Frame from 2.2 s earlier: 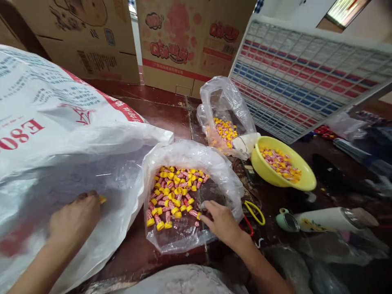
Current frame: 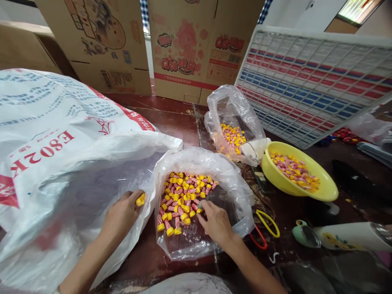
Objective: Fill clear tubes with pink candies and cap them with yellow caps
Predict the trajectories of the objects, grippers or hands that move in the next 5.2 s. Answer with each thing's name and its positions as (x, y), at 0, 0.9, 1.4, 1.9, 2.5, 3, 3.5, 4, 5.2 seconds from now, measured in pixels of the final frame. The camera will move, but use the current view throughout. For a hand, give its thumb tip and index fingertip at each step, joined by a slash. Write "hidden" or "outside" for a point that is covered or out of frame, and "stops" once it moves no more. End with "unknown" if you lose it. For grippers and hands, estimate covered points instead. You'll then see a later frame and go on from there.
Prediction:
pink candy with yellow cap: (140, 200) (140, 236) hidden hidden hidden hidden hidden hidden hidden
pink candy with yellow cap: hidden hidden hidden hidden (165, 224) (173, 218) (163, 238) (146, 205) (165, 242)
clear plastic tube: hidden hidden hidden (104, 214) (139, 239) (150, 240) (163, 246) (142, 212) (160, 248)
left hand: (137, 200)/(143, 196) (167, 232)/(168, 219) unknown
right hand: (201, 213)/(201, 211) (149, 271)/(159, 226) (202, 205)/(203, 200) (203, 201)/(202, 198) (175, 225)/(179, 220) (183, 219)/(182, 210) (161, 255)/(159, 236) (172, 240)/(178, 197) (193, 223)/(192, 218)

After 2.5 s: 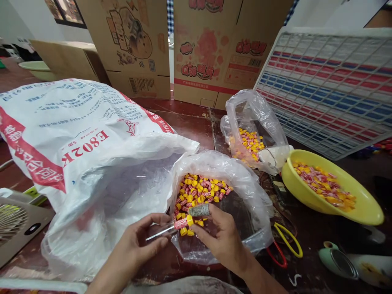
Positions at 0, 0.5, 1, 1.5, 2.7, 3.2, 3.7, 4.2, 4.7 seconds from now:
pink candy with yellow cap: (183, 222) (191, 218) (181, 235) (165, 202) (181, 240) (177, 243) (173, 247) (180, 235) (166, 239)
pink candy with yellow cap: hidden hidden hidden hidden hidden hidden hidden (196, 228) (176, 236)
clear plastic tube: (159, 233) (169, 236) (181, 243) (161, 208) (176, 245) (173, 248) (169, 252) (177, 242) (165, 246)
left hand: (170, 233)/(168, 220) (182, 239)/(176, 233) (189, 245)/(194, 242) (175, 204)/(174, 208) (192, 242)/(192, 231) unknown
right hand: (192, 225)/(196, 220) (201, 220)/(200, 211) (180, 251)/(178, 233) (187, 239)/(195, 198) (209, 226)/(208, 220) (269, 149)/(273, 150) (202, 213)/(199, 213) (196, 233)/(194, 223) (181, 253)/(180, 216)

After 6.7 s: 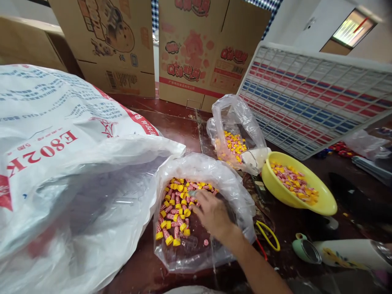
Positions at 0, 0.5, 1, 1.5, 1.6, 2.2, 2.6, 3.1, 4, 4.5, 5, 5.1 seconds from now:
small bunch of yellow caps: hidden hidden hidden (241, 178) (258, 142) hidden hidden hidden hidden hidden hidden hidden
pink candy with yellow cap: hidden hidden hidden hidden hidden (200, 223) (184, 237) (123, 202) (157, 252) (147, 231) (137, 194) (113, 210)
pink candy with yellow cap: hidden hidden hidden hidden hidden hidden hidden hidden (178, 240) (157, 222) (132, 207) (125, 202)
clear plastic tube: hidden hidden hidden hidden hidden (181, 245) (185, 247) (174, 251) (154, 259) (143, 239) (117, 221) (109, 216)
right hand: (188, 210)/(187, 203) (205, 204)/(203, 202) (195, 197)/(194, 191) (236, 175)/(244, 179) (250, 150)/(259, 154) (201, 220)/(204, 216) (172, 266)/(177, 230) (196, 225)/(197, 224) (178, 249)/(185, 241) (166, 271)/(174, 212) (186, 227)/(181, 228) (193, 216)/(194, 225)

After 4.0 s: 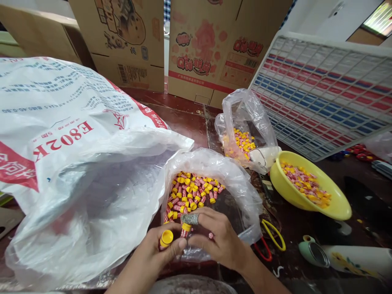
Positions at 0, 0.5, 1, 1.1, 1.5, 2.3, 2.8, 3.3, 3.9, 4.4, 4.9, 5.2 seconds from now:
pink candy with yellow cap: (165, 239) (156, 219) (146, 184) (124, 198) (154, 239) outside hidden hidden hidden hidden hidden hidden
pink candy with yellow cap: (186, 230) (166, 212) (142, 196) (136, 192) (167, 235) outside hidden hidden hidden hidden hidden hidden
pink candy with yellow cap: hidden hidden hidden (192, 213) (183, 230) outside hidden hidden hidden hidden hidden hidden
pink candy with yellow cap: hidden hidden hidden hidden hidden hidden hidden hidden (191, 207) (160, 223) (152, 183) (153, 175)
clear plastic tube: (162, 246) (152, 226) (128, 208) (121, 203) (149, 245) hidden hidden hidden hidden hidden hidden hidden
clear plastic tube: hidden hidden hidden hidden hidden hidden hidden hidden (129, 201) (160, 232) (149, 189) (143, 204)
left hand: (187, 238)/(187, 237) (170, 217)/(171, 212) (149, 187)/(152, 183) (148, 200)/(144, 199) (182, 241)/(178, 242) outside unknown
right hand: (186, 238)/(192, 232) (174, 257)/(182, 203) (191, 219)/(187, 220) (199, 210)/(200, 218) (191, 217)/(200, 228) unknown

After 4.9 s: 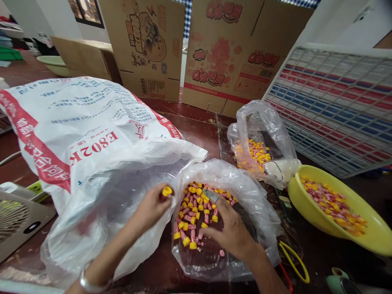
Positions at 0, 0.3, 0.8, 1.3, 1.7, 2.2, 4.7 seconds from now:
pink candy with yellow cap: (166, 192) (166, 182) (153, 238) (171, 251) (173, 240) (150, 184) hidden
clear plastic tube: (163, 198) (158, 213) (147, 244) (166, 258) (170, 248) hidden hidden
left hand: (169, 200)/(174, 199) (165, 185)/(169, 185) (170, 239)/(170, 233) (190, 255)/(188, 252) (190, 243)/(190, 243) (156, 190)/(154, 189) unknown
right hand: (199, 226)/(206, 200) (207, 227)/(208, 227) (199, 236)/(198, 232) (199, 238)/(194, 235) (173, 272)/(182, 228) (208, 226)/(208, 229) (240, 171)/(242, 175)

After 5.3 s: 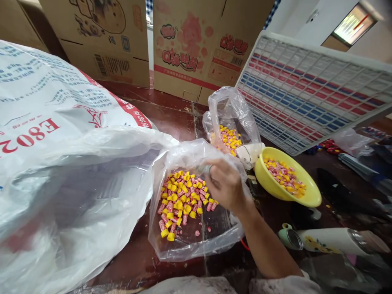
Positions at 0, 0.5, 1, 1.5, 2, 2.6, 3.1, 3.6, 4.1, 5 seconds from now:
pink candy with yellow cap: hidden hidden (185, 208) (156, 229) (121, 187) (109, 219) (133, 244) (119, 190) (138, 183) (118, 246)
pink candy with yellow cap: hidden hidden hidden hidden hidden hidden (151, 236) (129, 186) (131, 200) (136, 238)
clear plastic tube: hidden hidden (112, 196) (156, 242) (128, 234) (101, 226) (127, 253) hidden hidden (117, 255)
right hand: (203, 173)/(198, 173) (193, 204)/(190, 204) (187, 205)/(187, 198) (146, 273)/(152, 223) (184, 206)/(188, 195) (184, 214)/(187, 214) (140, 270)/(146, 231) (173, 215)/(181, 195) (179, 226)/(178, 221) (128, 271)/(141, 227)

